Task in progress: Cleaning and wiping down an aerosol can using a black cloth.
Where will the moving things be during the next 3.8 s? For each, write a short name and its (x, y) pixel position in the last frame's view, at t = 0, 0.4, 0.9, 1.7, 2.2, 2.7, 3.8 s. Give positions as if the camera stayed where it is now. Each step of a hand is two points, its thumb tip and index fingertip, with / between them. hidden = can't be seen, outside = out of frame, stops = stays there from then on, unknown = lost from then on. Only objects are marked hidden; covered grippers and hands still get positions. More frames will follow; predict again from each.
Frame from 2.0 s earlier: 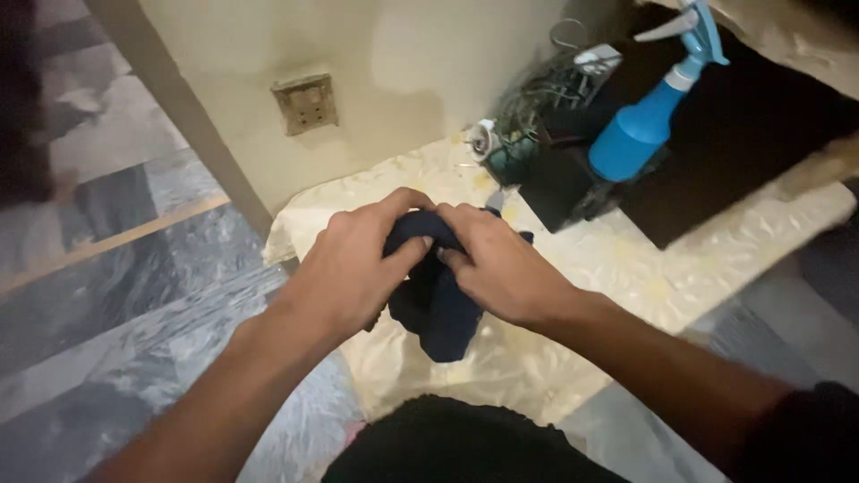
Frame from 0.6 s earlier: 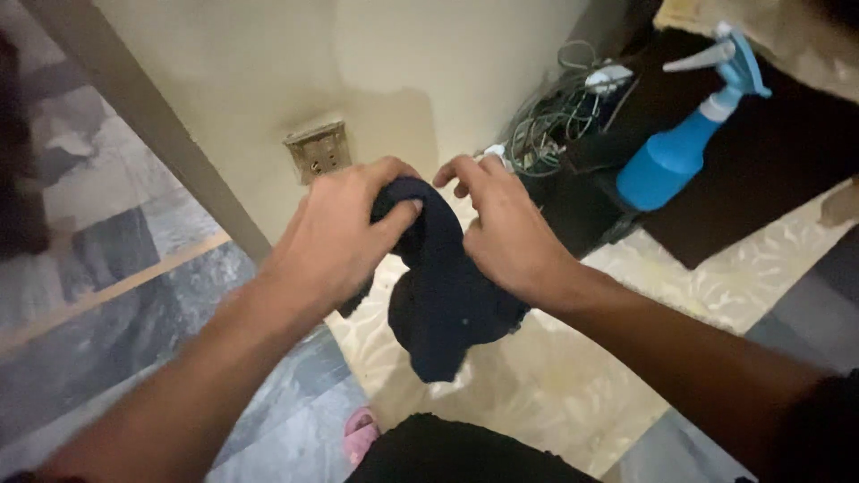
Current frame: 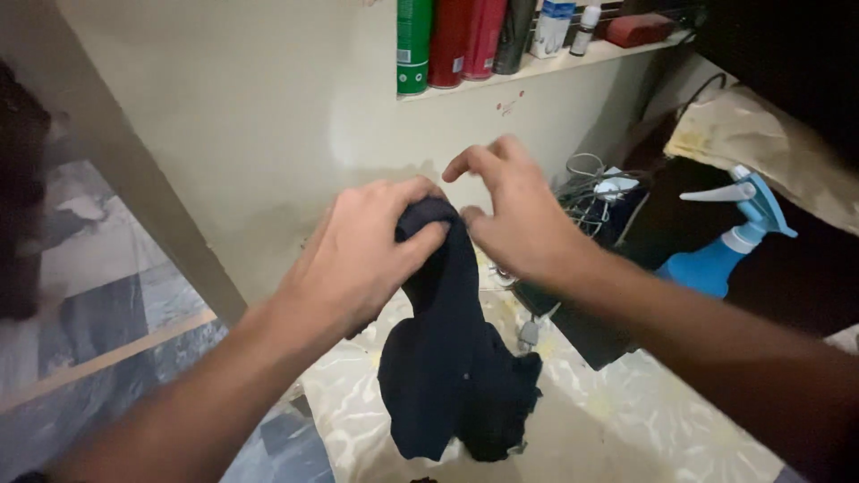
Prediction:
black cloth: (447, 346) (420, 300) (403, 254) (413, 245) (413, 250) (402, 258) (415, 253)
green aerosol can with red cap: (413, 38) (413, 38) (413, 38) (413, 38) (413, 38) (413, 38) outside
left hand: (437, 226)/(437, 203) (414, 184)/(418, 156) (390, 134)/(407, 106) (383, 150)/(406, 117) (387, 153)/(403, 121) (389, 157)/(408, 123) (406, 148)/(421, 122)
right hand: (470, 214)/(453, 173) (443, 146)/(426, 113) (413, 85)/(406, 58) (411, 52)/(436, 29) (402, 44)/(427, 28) (403, 61)/(433, 37) (394, 49)/(442, 19)

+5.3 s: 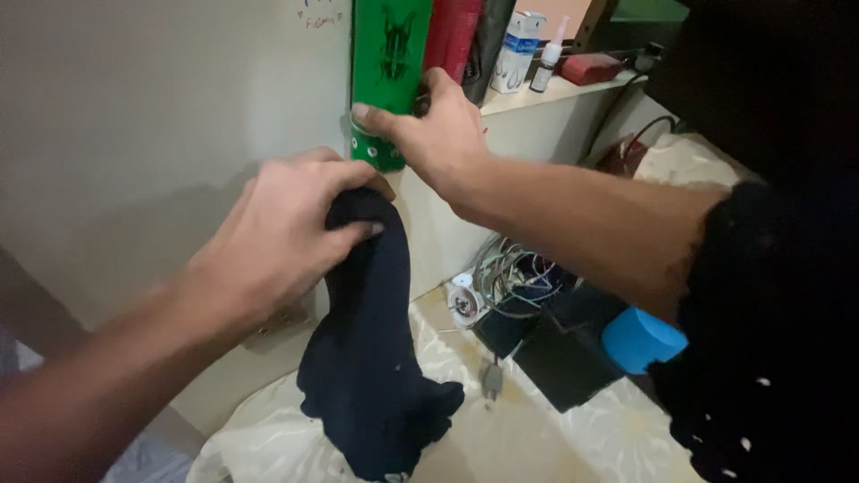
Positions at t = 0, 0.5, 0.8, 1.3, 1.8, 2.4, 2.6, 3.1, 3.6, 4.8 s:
black cloth: (372, 349) (397, 375) (403, 450) outside outside outside outside (396, 481) (442, 482) (436, 482)
green aerosol can with red cap: (389, 60) (412, 111) (403, 208) (372, 388) outside outside outside outside outside outside
left hand: (371, 232)/(386, 197) (432, 285)/(371, 208) (466, 369)/(362, 206) (460, 467)/(393, 352) outside/(428, 466) outside/(401, 442) outside/(385, 464) outside outside outside
right hand: (363, 114)/(405, 88) (410, 228)/(451, 178) (442, 316)/(450, 253) (459, 441)/(466, 365) outside/(480, 457) outside outside outside/(508, 444) outside outside/(506, 471)

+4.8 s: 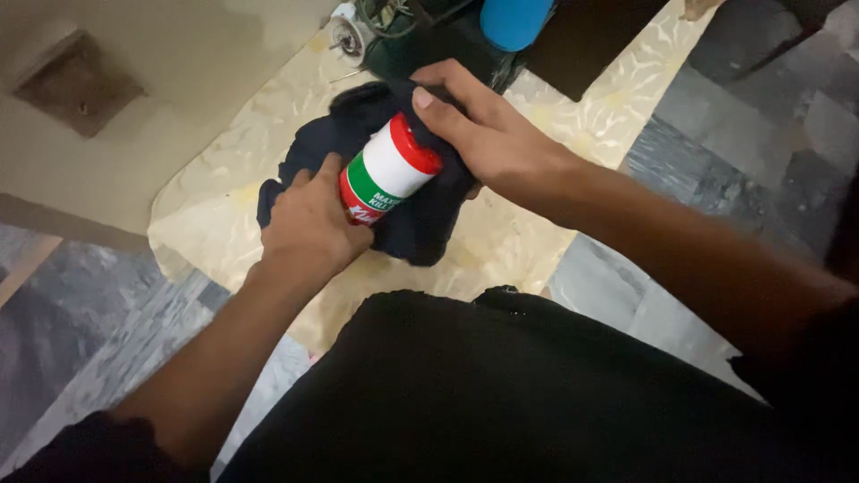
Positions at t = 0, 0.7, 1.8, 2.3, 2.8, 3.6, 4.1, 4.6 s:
black cloth: (352, 123) (411, 217) (432, 206) (446, 196) (444, 206) (447, 208) (446, 214) (438, 222)
green aerosol can with red cap: (365, 190) (359, 182) (376, 187) (376, 178) (328, 198) (319, 191) (307, 187) (313, 167)
left hand: (369, 239)/(343, 175) (364, 228)/(344, 152) (387, 234)/(357, 153) (407, 218)/(362, 142) (405, 221)/(374, 144) (404, 226)/(375, 137) (397, 228)/(372, 144) (390, 220)/(388, 133)
right hand: (422, 96)/(413, 84) (444, 93)/(441, 102) (457, 94)/(441, 101) (451, 113)/(447, 94) (446, 145)/(426, 111) (466, 150)/(430, 116) (484, 173)/(466, 120) (478, 162)/(454, 145)

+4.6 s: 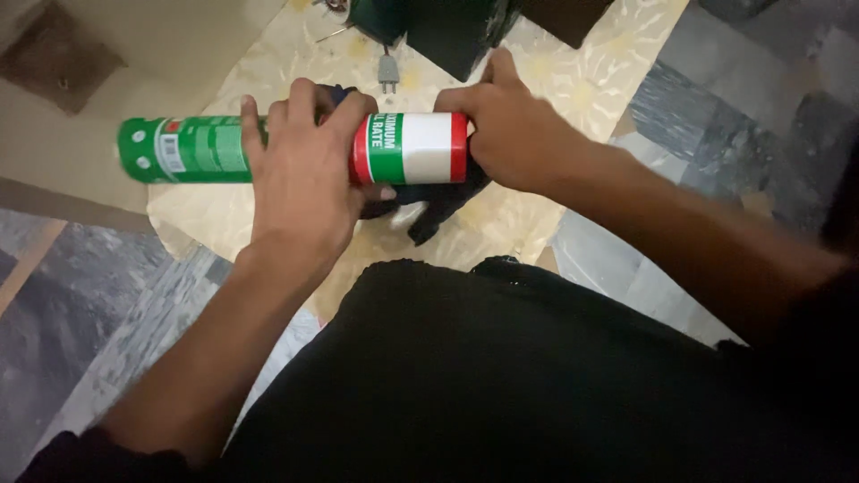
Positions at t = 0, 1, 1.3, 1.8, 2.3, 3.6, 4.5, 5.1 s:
black cloth: (432, 199) (432, 160) (424, 171) (416, 156) (409, 167) (431, 171) (407, 141) (433, 183)
green aerosol can with red cap: (295, 149) (342, 155) (336, 165) (312, 186) (307, 193) (308, 196) (309, 195) (330, 188)
left hand: (381, 200)/(371, 107) (400, 189)/(333, 122) (401, 196)/(337, 133) (405, 194)/(342, 119) (410, 201)/(341, 130) (405, 210)/(346, 144) (374, 216)/(344, 150) (377, 227)/(360, 151)
right hand: (469, 132)/(443, 116) (442, 112)/(444, 98) (423, 104)/(407, 43) (410, 151)/(395, 95) (416, 152)/(380, 102) (460, 131)/(427, 87) (425, 137)/(401, 86) (461, 153)/(439, 127)

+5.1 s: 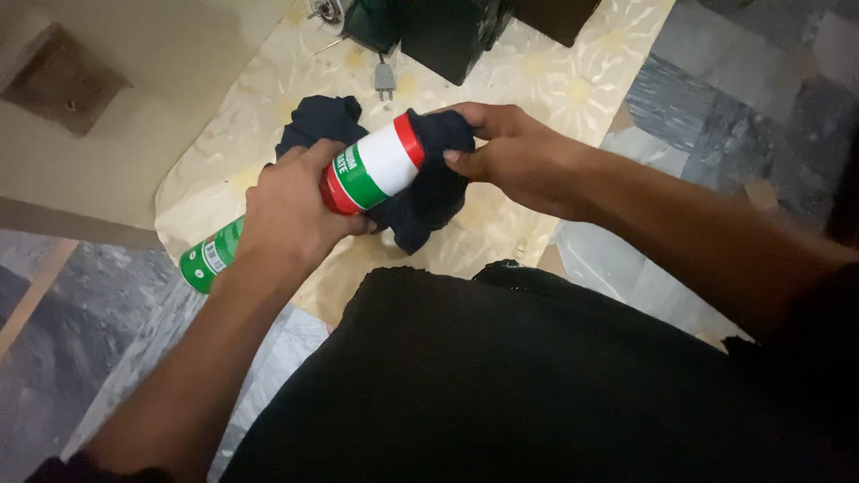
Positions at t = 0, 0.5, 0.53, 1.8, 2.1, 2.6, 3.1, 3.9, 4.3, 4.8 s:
black cloth: (423, 185) (412, 170) (411, 170) (397, 157) (385, 145) (363, 154) (336, 144) (339, 145) (357, 139) (348, 142)
green aerosol can with red cap: (319, 197) (354, 206) (353, 206) (386, 204) (404, 190) (426, 208) (407, 210) (408, 193) stops
left hand: (371, 234)/(347, 157) (388, 234)/(353, 132) (391, 231)/(354, 128) (374, 156)/(335, 139) (352, 124)/(342, 145) (376, 234)/(354, 163) (371, 253)/(343, 199) (383, 248)/(343, 208) stops
right hand: (448, 154)/(426, 128) (416, 152)/(393, 118) (416, 147)/(394, 117) (415, 211)/(375, 126) (402, 222)/(372, 114) (428, 241)/(378, 146) (379, 191)/(376, 155) (395, 196)/(374, 154) (486, 168)/(464, 124) (439, 166)/(398, 126)

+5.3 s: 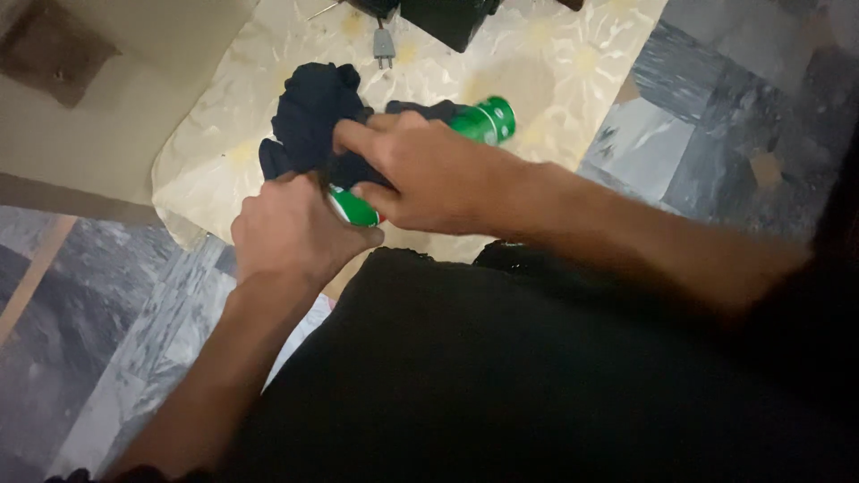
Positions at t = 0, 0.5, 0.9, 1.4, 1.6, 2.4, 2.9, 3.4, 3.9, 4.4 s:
black cloth: (322, 123) (343, 126) (314, 127) (337, 130) (315, 127) (326, 136) (314, 130) (340, 135) (319, 141) (348, 137)
green aerosol can with red cap: (392, 178) (388, 178) (387, 178) (391, 189) (388, 188) (387, 195) (388, 194) (385, 194) (383, 186) (385, 196)
left hand: (378, 235)/(329, 206) (377, 240)/(326, 210) (377, 238)/(320, 207) (357, 251)/(324, 196) (364, 243)/(324, 190) (352, 252)/(317, 200) (356, 247)/(325, 195) (352, 258)/(318, 211) (381, 248)/(319, 224) (374, 260)/(321, 225)
right hand: (366, 197)/(348, 155) (444, 146)/(423, 106) (405, 171)/(336, 143) (452, 173)/(419, 138) (401, 195)/(341, 159) (400, 197)/(352, 151) (387, 203)/(331, 160) (469, 173)/(440, 134) (402, 179)/(349, 158) (482, 132)/(453, 112)

